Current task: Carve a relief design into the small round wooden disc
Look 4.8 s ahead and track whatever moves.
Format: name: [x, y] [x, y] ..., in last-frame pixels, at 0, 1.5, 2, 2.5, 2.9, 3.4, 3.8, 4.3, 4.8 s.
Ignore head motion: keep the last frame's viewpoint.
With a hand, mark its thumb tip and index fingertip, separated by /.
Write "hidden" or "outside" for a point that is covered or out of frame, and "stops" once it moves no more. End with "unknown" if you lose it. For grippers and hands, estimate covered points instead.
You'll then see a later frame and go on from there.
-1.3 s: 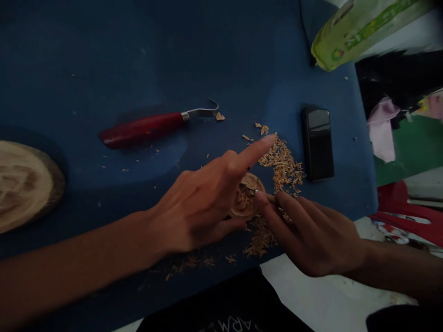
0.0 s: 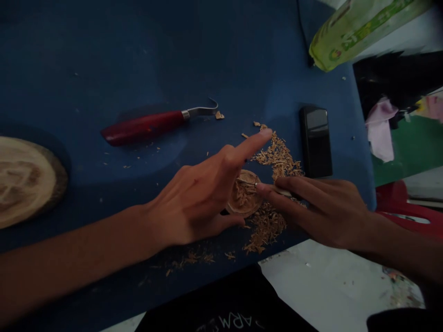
thin wooden-handled carving chisel: [282, 192] [287, 191] [281, 192] [284, 191] [280, 194] [281, 202] [282, 192] hidden hidden
small round wooden disc: [244, 194] [243, 197] [239, 191] [237, 187] [238, 185] [238, 186] [239, 185] [238, 187] [237, 190]
left hand: [228, 201]/[263, 139] [234, 214]/[281, 145] [229, 205]/[277, 143] [234, 206]/[267, 139] [235, 202]/[273, 140] [231, 198]/[266, 146] [230, 198]/[274, 141] [224, 192]/[266, 150] [229, 184]/[272, 148]
right hand: [281, 195]/[262, 192] [287, 191]/[276, 189] [293, 196]/[267, 193] [296, 188]/[262, 196] [288, 193]/[265, 202] [273, 214]/[258, 211] [303, 200]/[269, 202] unknown

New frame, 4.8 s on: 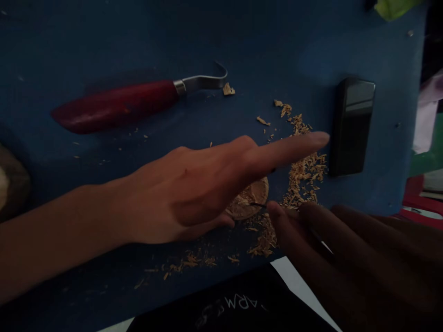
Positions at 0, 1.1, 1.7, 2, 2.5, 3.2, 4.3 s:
thin wooden-handled carving chisel: hidden [304, 212] [299, 206] [308, 204] [308, 207] [301, 209] [302, 207]
small round wooden disc: [248, 196] [246, 204] [250, 208] [249, 206] [249, 206] [249, 208] [246, 210]
left hand: [237, 187]/[304, 142] [230, 208]/[305, 145] [228, 203]/[324, 156] [225, 203]/[314, 148] [229, 203]/[317, 152] [230, 202]/[325, 158] [245, 236]/[311, 145]

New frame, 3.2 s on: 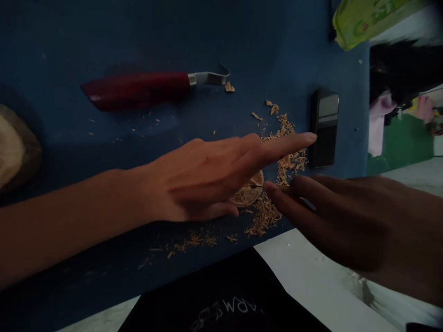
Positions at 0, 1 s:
left hand: [228, 188]/[307, 138] [244, 213]/[297, 126]
right hand: [308, 204]/[284, 211] [301, 193]/[275, 182]

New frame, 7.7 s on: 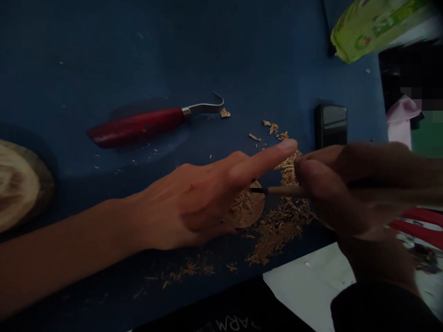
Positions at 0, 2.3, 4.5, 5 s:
thin wooden-handled carving chisel: hidden [340, 196] [339, 169] [317, 221]
small round wooden disc: [245, 205] [247, 206] [247, 208] [248, 213]
left hand: [235, 205]/[268, 174] [243, 206]/[285, 137] [229, 210]/[288, 158] [226, 216]/[287, 165]

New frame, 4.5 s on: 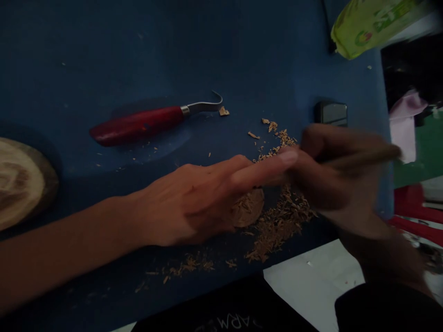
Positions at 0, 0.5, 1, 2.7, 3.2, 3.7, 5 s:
thin wooden-handled carving chisel: [336, 166] [314, 218] hidden [328, 209] [309, 148] [328, 212] [330, 193]
left hand: [228, 208]/[285, 155] [225, 214]/[283, 162] [237, 215]/[293, 161] [234, 225]/[290, 156] [220, 211]/[282, 160] unknown
right hand: [261, 157]/[307, 184] [265, 172]/[311, 201] unknown

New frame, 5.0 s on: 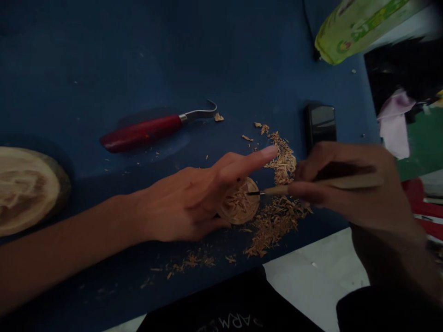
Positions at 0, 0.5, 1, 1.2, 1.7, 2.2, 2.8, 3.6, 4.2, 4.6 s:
thin wooden-handled carving chisel: [315, 186] [309, 202] [302, 197] [300, 195] [288, 205] [288, 211] [292, 209] [294, 220] [291, 206] [280, 196]
small round wooden disc: hidden [237, 200] [238, 201] [239, 203] [239, 204] [241, 203] [240, 203] [244, 208] [241, 207] [241, 204]
right hand: [272, 184]/[301, 191] [303, 202]/[288, 201] unknown

